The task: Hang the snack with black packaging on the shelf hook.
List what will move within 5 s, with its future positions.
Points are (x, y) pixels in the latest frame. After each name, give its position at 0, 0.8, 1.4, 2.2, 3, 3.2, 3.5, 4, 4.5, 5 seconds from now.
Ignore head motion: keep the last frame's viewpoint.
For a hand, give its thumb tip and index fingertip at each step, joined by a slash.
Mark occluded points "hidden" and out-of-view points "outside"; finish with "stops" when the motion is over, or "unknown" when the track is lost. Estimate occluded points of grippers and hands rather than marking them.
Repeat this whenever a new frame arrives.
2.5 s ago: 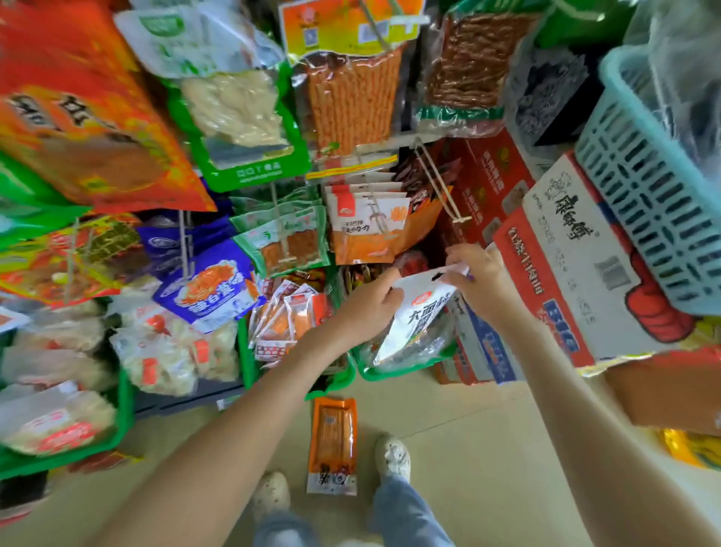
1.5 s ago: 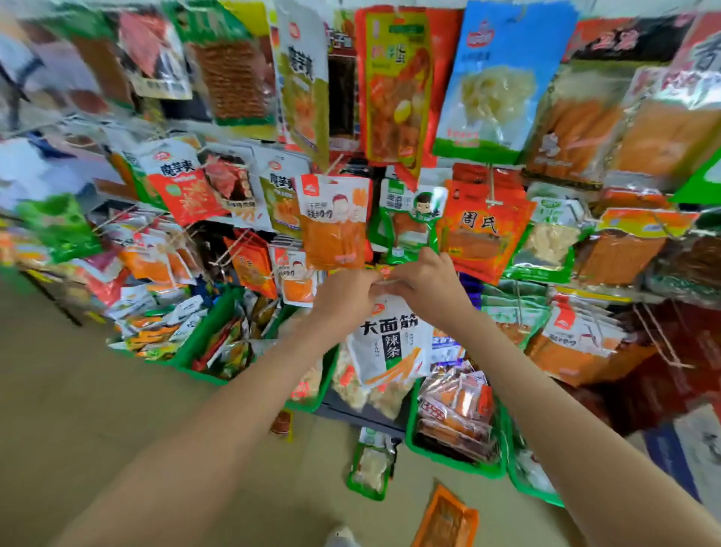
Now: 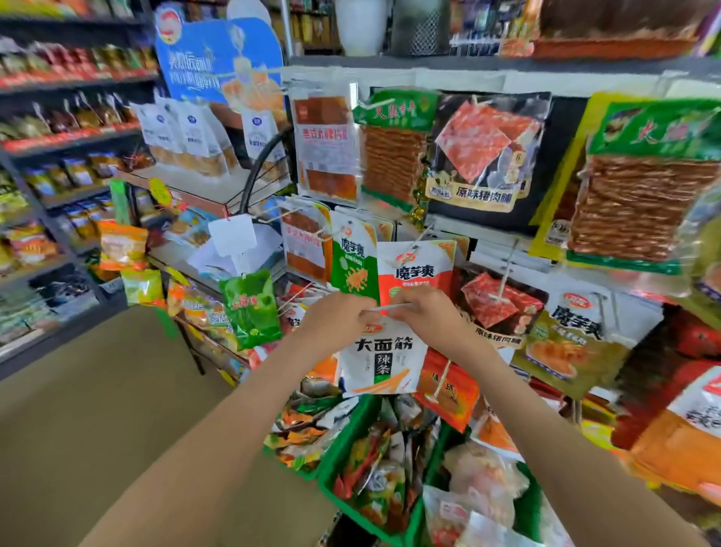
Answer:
white spicy gluten strip packet: (383, 352) (370, 327) (407, 336) (409, 335) (486, 346) (477, 334) (489, 317) (488, 324) stops
black pork jerky packet: (498, 307) (486, 302) (492, 306) (506, 373) (532, 392) (530, 385) (525, 375) (498, 264) (456, 174) (460, 159)
left hand: (375, 308)/(367, 318) (348, 272)/(343, 284) (398, 283)/(396, 291) (417, 282)/(410, 292) (491, 297)/(491, 295) (490, 281)/(489, 283) (488, 268)/(490, 268) (494, 217)/(484, 221) (464, 110)/(462, 119) (465, 91)/(466, 102)
right hand: (391, 308)/(389, 314) (445, 304)/(458, 299) (510, 311)/(513, 271) (516, 328)/(522, 335) (548, 353)/(554, 354) (550, 347)/(550, 348) (546, 335)/(538, 336) (503, 194)/(503, 197) (470, 95)/(476, 104) (478, 79)/(483, 87)

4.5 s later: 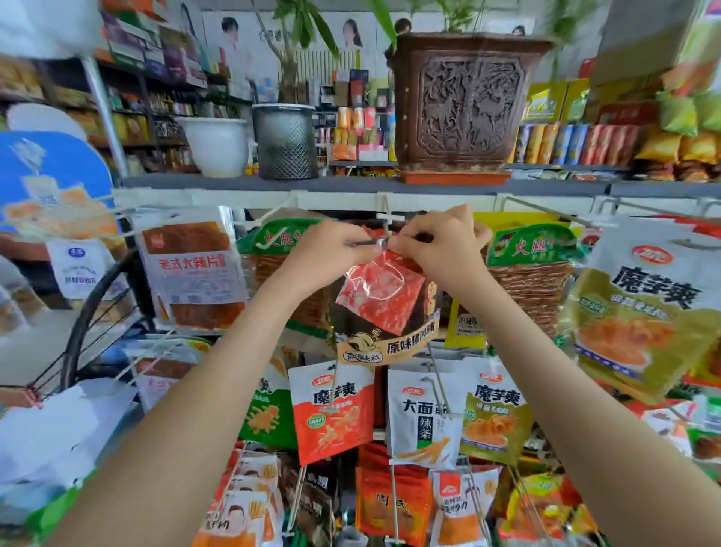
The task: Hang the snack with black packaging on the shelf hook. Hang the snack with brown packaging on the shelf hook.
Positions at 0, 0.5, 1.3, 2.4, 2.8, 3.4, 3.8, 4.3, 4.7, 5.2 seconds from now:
black pork jerky packet: (383, 302) (385, 290) (387, 295) (396, 275) stops
green-topped brown dried tofu packet: (274, 268) (274, 268) (274, 268) (282, 269) (292, 280) (294, 312) (277, 320) (257, 366) (318, 400) (457, 401)
left hand: (385, 247)/(382, 254) (383, 231)/(384, 239) (386, 235)/(382, 248) (328, 275)/(314, 260) (260, 267)/(255, 259) (248, 278)/(224, 257) (232, 285)/(235, 297) (207, 327)/(221, 329) (283, 363)/(294, 365) (443, 357)/(443, 367)
right hand: (386, 233)/(395, 241) (393, 219)/(399, 227) (403, 221)/(400, 217) (348, 278)/(346, 267) (311, 249)/(320, 199) (299, 230)/(290, 236) (287, 240)/(286, 240) (256, 319)/(256, 312) (324, 351)/(325, 336) (589, 317)/(603, 308)

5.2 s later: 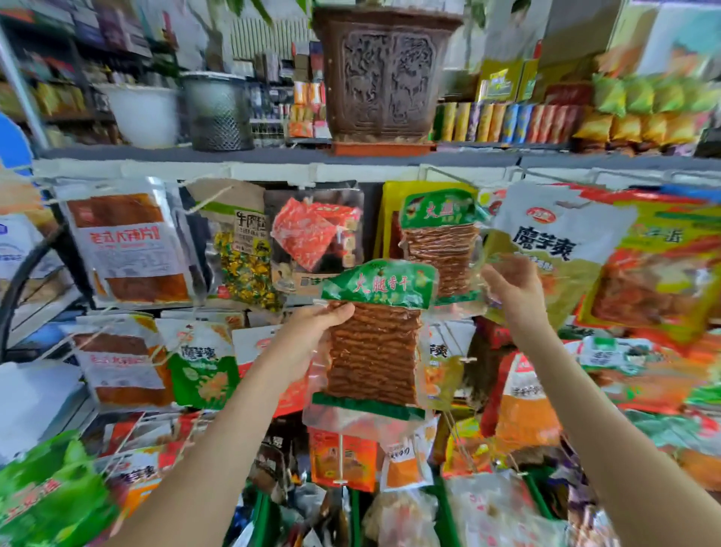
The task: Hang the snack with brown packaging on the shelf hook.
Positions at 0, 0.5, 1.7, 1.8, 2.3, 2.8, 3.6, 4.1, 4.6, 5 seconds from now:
green-topped brown dried tofu packet: (374, 347) (438, 329) (523, 417) (563, 445) outside outside outside outside outside outside
left hand: (355, 307)/(356, 316) (392, 287)/(396, 292) (469, 341)/(452, 362) (509, 368)/(496, 385) outside outside outside outside outside outside
right hand: (482, 268)/(495, 261) (456, 258)/(460, 262) (560, 338)/(521, 360) (575, 378)/(535, 388) outside outside outside outside outside outside

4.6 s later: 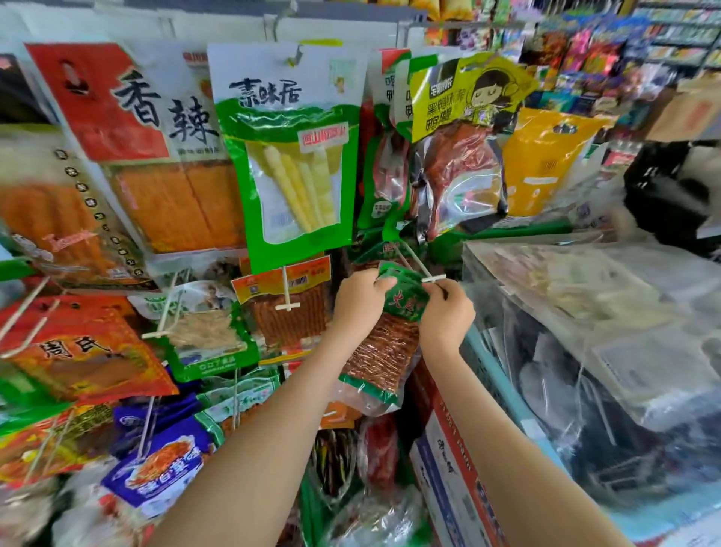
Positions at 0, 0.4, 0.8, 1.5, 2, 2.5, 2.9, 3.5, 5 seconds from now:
green-topped brown dried tofu packet: (383, 338) (383, 338) (386, 333) (385, 346) (381, 350) (394, 362) (401, 372) (401, 376) (397, 325)
left hand: (392, 274)/(382, 299) (392, 272)/(388, 286) (389, 273)/(387, 289) (386, 278)/(379, 303) (391, 288)/(385, 304) (382, 278)/(371, 278) (392, 274)/(390, 279) (380, 268)/(379, 272) (402, 268)/(399, 273)
right hand: (439, 285)/(427, 281) (442, 287)/(429, 282) (438, 285)/(426, 272) (415, 305)/(434, 281) (419, 299)/(425, 299) (446, 319)/(436, 316) (435, 343)/(431, 287) (427, 337)/(433, 279) (423, 333)/(428, 291)

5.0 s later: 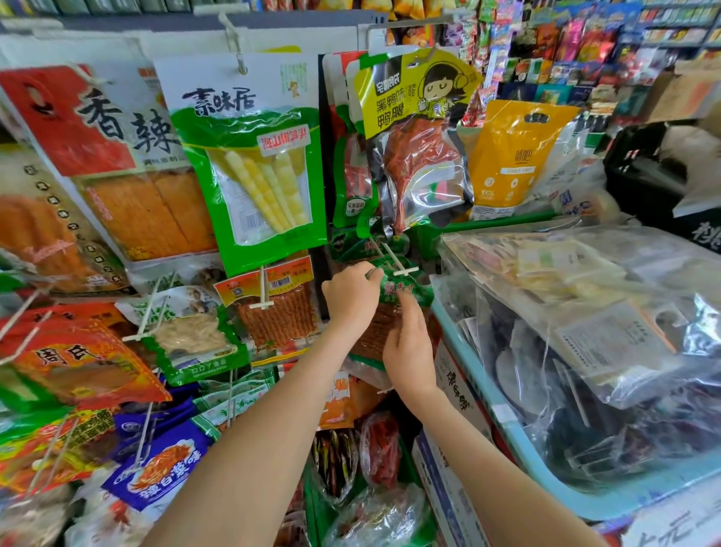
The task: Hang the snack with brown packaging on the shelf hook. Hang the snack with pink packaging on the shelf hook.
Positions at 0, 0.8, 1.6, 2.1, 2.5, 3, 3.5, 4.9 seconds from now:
green-topped brown dried tofu packet: (381, 321) (382, 306) (377, 297) stops
left hand: (376, 263)/(375, 269) (378, 259)/(380, 268) (333, 324)/(326, 324) (201, 505)/(204, 507) outside outside outside (352, 502)/(347, 502)
right hand: (399, 326)/(402, 284) (394, 320)/(405, 267) (362, 336)/(375, 307) (239, 504)/(251, 483) outside outside outside (360, 515)/(353, 516)

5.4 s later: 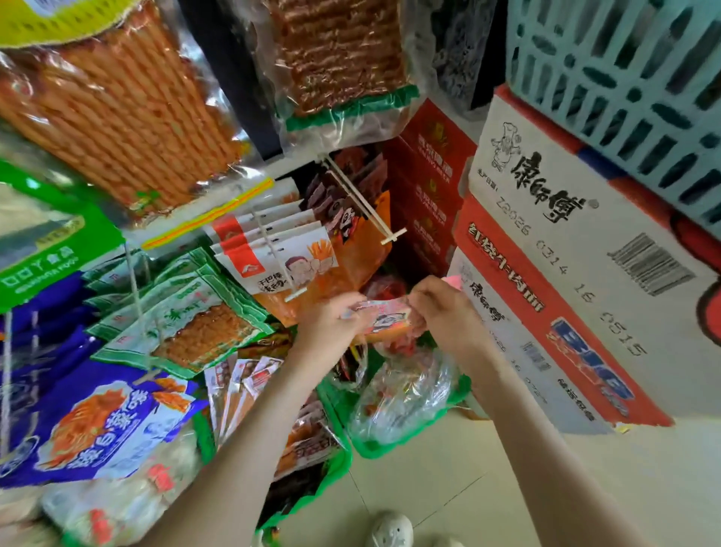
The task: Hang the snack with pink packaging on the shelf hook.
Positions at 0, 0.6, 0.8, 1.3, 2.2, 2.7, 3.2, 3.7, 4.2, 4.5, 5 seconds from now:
orange snack packet with pale pink top: (389, 319) (378, 264) (379, 260) (366, 241) (360, 251) stops
small green and white snack packet: (242, 542) (242, 542) (242, 542) (242, 542) (242, 542) (242, 542) (242, 542) (241, 543) outside outside outside
left hand: (375, 304)/(371, 293) (358, 250)/(357, 245) (356, 247)/(358, 246) (331, 244)/(322, 232) (331, 444)/(326, 427) outside outside outside outside outside unknown
right hand: (415, 294)/(408, 303) (401, 236)/(389, 231) (398, 237)/(386, 233) (384, 241)/(374, 233) (338, 435)/(330, 417) outside outside (236, 538)/(258, 510) outside outside unknown

